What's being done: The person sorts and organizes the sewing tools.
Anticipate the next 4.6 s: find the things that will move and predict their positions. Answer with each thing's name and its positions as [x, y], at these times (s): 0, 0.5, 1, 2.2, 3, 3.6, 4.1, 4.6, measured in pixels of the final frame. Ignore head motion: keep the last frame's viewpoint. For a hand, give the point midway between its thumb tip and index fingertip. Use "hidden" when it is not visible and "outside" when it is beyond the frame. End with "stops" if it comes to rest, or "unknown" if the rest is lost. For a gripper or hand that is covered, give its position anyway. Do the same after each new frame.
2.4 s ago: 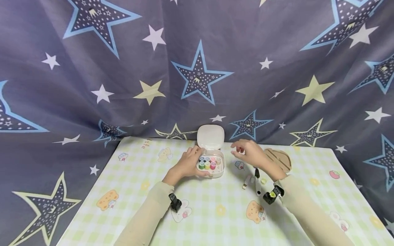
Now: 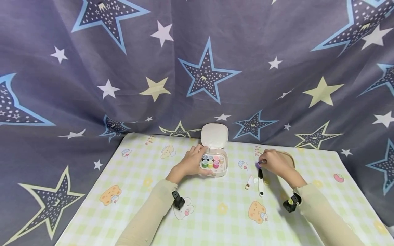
purple thread spool: [259, 165] [258, 164] [238, 160] [224, 162] stops
right hand: [256, 164] [253, 162] [235, 158] [220, 160] [220, 162] [218, 163] stops

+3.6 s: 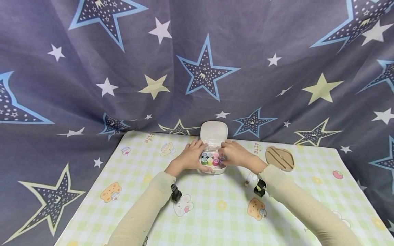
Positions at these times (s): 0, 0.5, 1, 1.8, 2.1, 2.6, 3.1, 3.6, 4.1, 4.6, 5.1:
right hand: [217, 160] [218, 161] [217, 162] [217, 161] [216, 161] [217, 162] [217, 160] [242, 139] [270, 148] [274, 159] [275, 161]

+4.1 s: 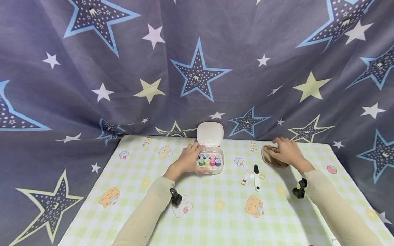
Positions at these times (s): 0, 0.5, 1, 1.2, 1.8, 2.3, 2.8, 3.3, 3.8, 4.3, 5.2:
tan grooved insert tray: [272, 156] [273, 156] [272, 156] [272, 156] [271, 156] [270, 156] [262, 152] [244, 145] [218, 149] [208, 156] [205, 157]
right hand: [265, 146] [270, 158] [271, 159] [271, 159] [270, 159] [268, 158] [263, 155] [244, 147] [219, 151] [209, 157] [206, 160]

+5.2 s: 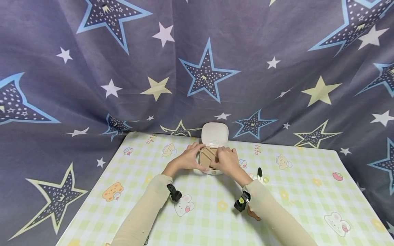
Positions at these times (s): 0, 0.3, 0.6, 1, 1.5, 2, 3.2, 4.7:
right hand: [210, 160] [211, 161] [211, 161] [211, 161] [211, 160] [222, 150] [254, 168] [255, 169]

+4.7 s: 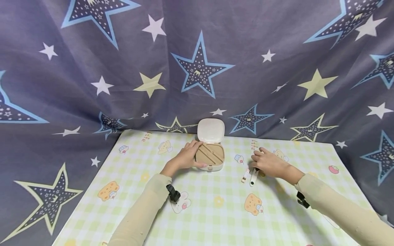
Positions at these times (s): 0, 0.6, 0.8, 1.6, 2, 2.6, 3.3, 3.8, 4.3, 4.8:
white thread snips with black cap: [254, 176] [253, 176] [247, 168] [227, 152] [218, 153] [212, 154] [209, 152] stops
right hand: [252, 165] [253, 168] [250, 163] [233, 156] [224, 159] [217, 161] [211, 158] stops

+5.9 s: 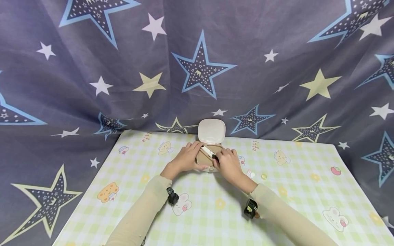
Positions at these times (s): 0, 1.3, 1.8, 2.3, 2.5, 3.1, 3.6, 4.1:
right hand: [211, 159] [211, 159] [211, 154] [222, 148] [227, 150] [237, 164] [240, 172] [242, 174]

